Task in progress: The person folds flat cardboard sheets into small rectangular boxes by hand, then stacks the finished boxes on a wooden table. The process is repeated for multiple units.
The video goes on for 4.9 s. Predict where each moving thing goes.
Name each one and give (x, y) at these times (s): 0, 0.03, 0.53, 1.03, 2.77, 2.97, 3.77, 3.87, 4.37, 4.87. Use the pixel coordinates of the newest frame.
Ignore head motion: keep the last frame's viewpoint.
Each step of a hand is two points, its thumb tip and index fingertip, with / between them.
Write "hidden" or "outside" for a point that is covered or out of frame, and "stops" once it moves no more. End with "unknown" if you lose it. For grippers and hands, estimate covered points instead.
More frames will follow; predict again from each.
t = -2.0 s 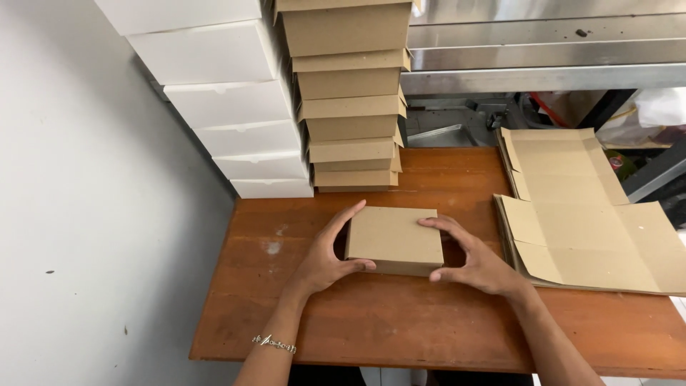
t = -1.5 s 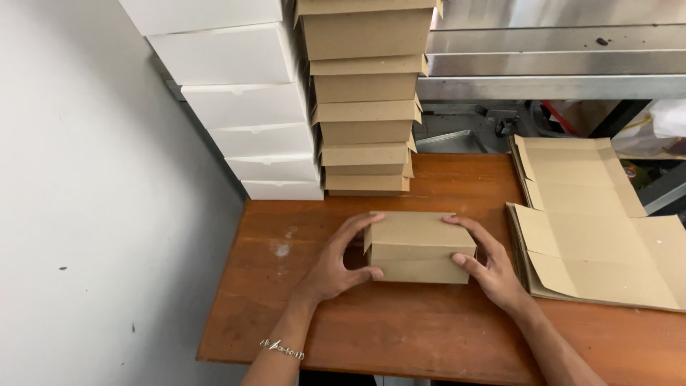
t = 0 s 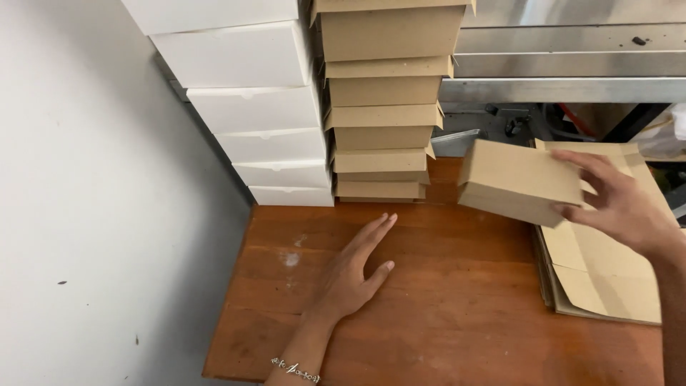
small brown cardboard box: (521, 182) (514, 182) (471, 180) (474, 173) stops
foldable brown cardboard box blank: (606, 247) (606, 247) (606, 247) (606, 247) (436, 311) (433, 305) (433, 311) (433, 311) (439, 316) (442, 315)
left hand: (390, 262)/(393, 216) (389, 262)/(393, 217) (387, 259)/(396, 222) (386, 256)/(398, 231) (374, 244)/(381, 229) (366, 247)/(379, 237) (341, 285)/(346, 271) (327, 328)/(331, 316) (361, 379)/(358, 345) (364, 330)/(361, 314)
right hand: (558, 208)/(553, 156) (552, 205)/(546, 153) (503, 204)/(490, 153) (538, 228)/(552, 178) unknown

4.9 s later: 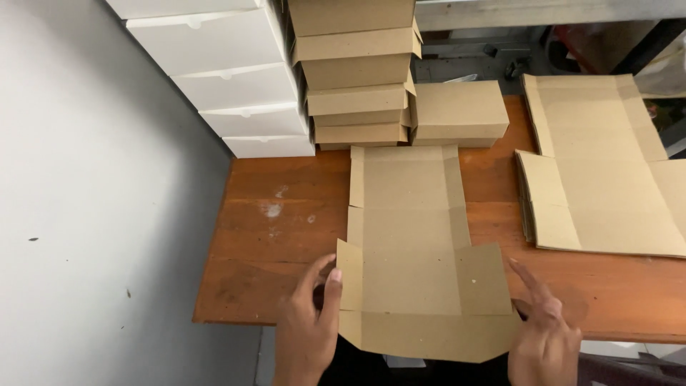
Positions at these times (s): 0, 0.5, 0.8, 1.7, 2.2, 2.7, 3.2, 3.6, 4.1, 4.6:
foldable brown cardboard box blank: (411, 252) (408, 245) (407, 236) (402, 235) (405, 229) stops
left hand: (336, 272)/(338, 259) (343, 246)/(347, 233) (363, 280)/(356, 242) (391, 295)/(382, 257) (377, 311)/(377, 306) (387, 311)/(370, 315) (391, 308)/(377, 306) (383, 308)/(371, 314) (383, 307)/(376, 313) (383, 310)/(379, 311)
right hand: (562, 300)/(524, 259) (488, 276)/(503, 267) (466, 302)/(464, 269) (467, 287)/(469, 268) (452, 320)/(458, 284) (452, 313)/(454, 302) (453, 309)/(471, 322) (449, 309)/(468, 321) (446, 308)/(464, 314) (445, 308)/(465, 316)

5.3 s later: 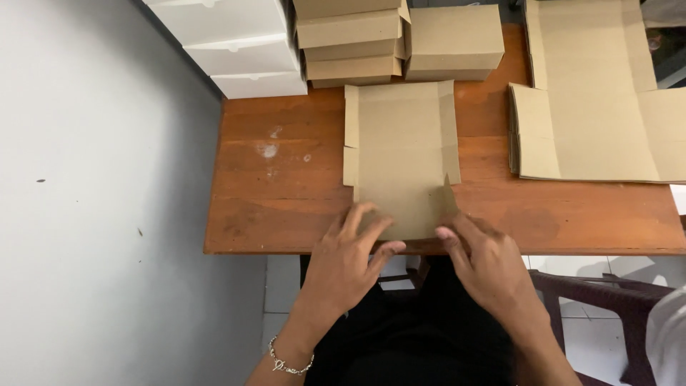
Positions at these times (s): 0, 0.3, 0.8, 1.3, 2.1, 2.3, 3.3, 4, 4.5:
foldable brown cardboard box blank: (402, 164) (401, 168) (400, 166) (405, 159) (418, 159) (417, 161) (420, 105) (409, 109) (414, 123)
left hand: (402, 245)/(390, 223) (378, 196)/(360, 164) (367, 151)/(343, 128) (366, 156)/(346, 112) (375, 159)/(356, 116) (376, 159)/(345, 117) (369, 107)/(358, 79) (374, 121)/(358, 74) (360, 108)/(362, 129)
right hand: (441, 234)/(446, 230) (438, 216)/(450, 172) (431, 147)/(447, 116) (452, 143)/(456, 119) (457, 141)/(451, 134) (457, 143)/(453, 137) (474, 146)/(481, 98) (454, 118)/(453, 110) (463, 118)/(459, 113)

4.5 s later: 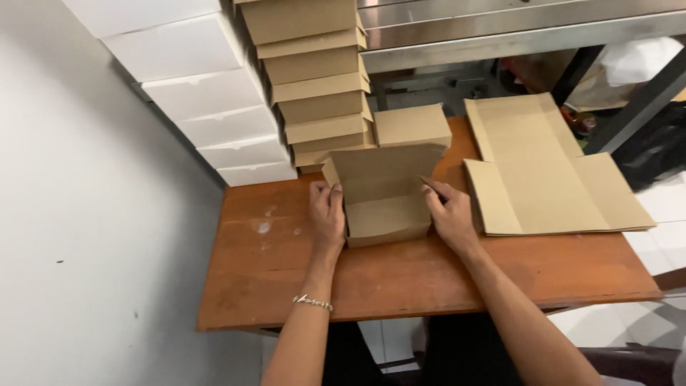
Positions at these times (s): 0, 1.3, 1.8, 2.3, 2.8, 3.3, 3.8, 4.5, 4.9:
left hand: (337, 184)/(341, 201) (356, 190)/(356, 199) (346, 186)/(352, 185) (352, 186)/(345, 165) (350, 198)/(350, 167) (359, 188)/(359, 167) (362, 199)/(350, 165) (361, 222)/(341, 164) (359, 221)/(340, 163)
right hand: (422, 186)/(420, 182) (420, 183)/(439, 200) (422, 182)/(436, 167) (423, 189)/(437, 157) (427, 188)/(440, 165) (435, 186)/(424, 165) (423, 201)/(416, 175) (407, 225)/(412, 175) (418, 247)/(412, 169)

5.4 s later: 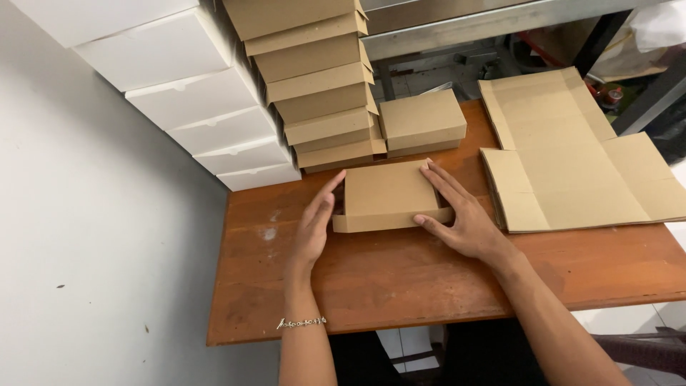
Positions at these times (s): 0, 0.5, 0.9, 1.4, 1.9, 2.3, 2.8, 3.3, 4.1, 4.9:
left hand: (330, 194)/(343, 171) (335, 194)/(342, 179) (343, 195)/(342, 180) (343, 199)/(320, 169) (344, 195)/(325, 164) (317, 196)/(319, 169) (328, 193)/(328, 178) (318, 192)/(331, 194) (334, 193)/(338, 196) (339, 201)/(334, 174)

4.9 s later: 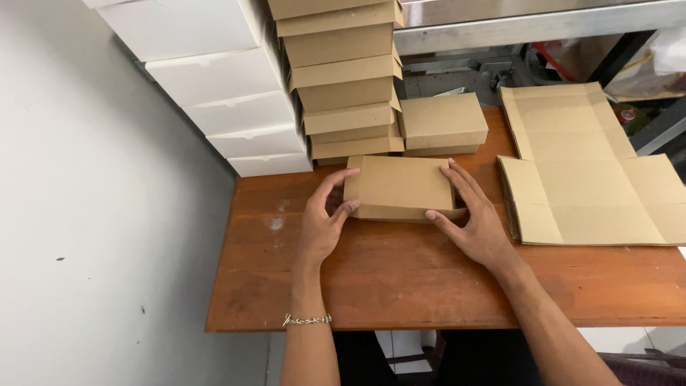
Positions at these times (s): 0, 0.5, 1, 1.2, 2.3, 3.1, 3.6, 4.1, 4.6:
left hand: (359, 196)/(355, 167) (357, 212)/(343, 169) (347, 206)/(338, 158) (347, 205)/(339, 158) (378, 196)/(370, 162) (380, 205)/(417, 196) (378, 205)/(413, 197) (380, 204)/(412, 196) (382, 204)/(396, 189)
right hand: (427, 215)/(441, 168) (429, 215)/(442, 168) (428, 215)/(441, 168) (428, 217)/(441, 171) (425, 213)/(440, 167) (454, 192)/(448, 166) (453, 211)/(450, 175) (451, 216)/(444, 179) (426, 211)/(444, 166)

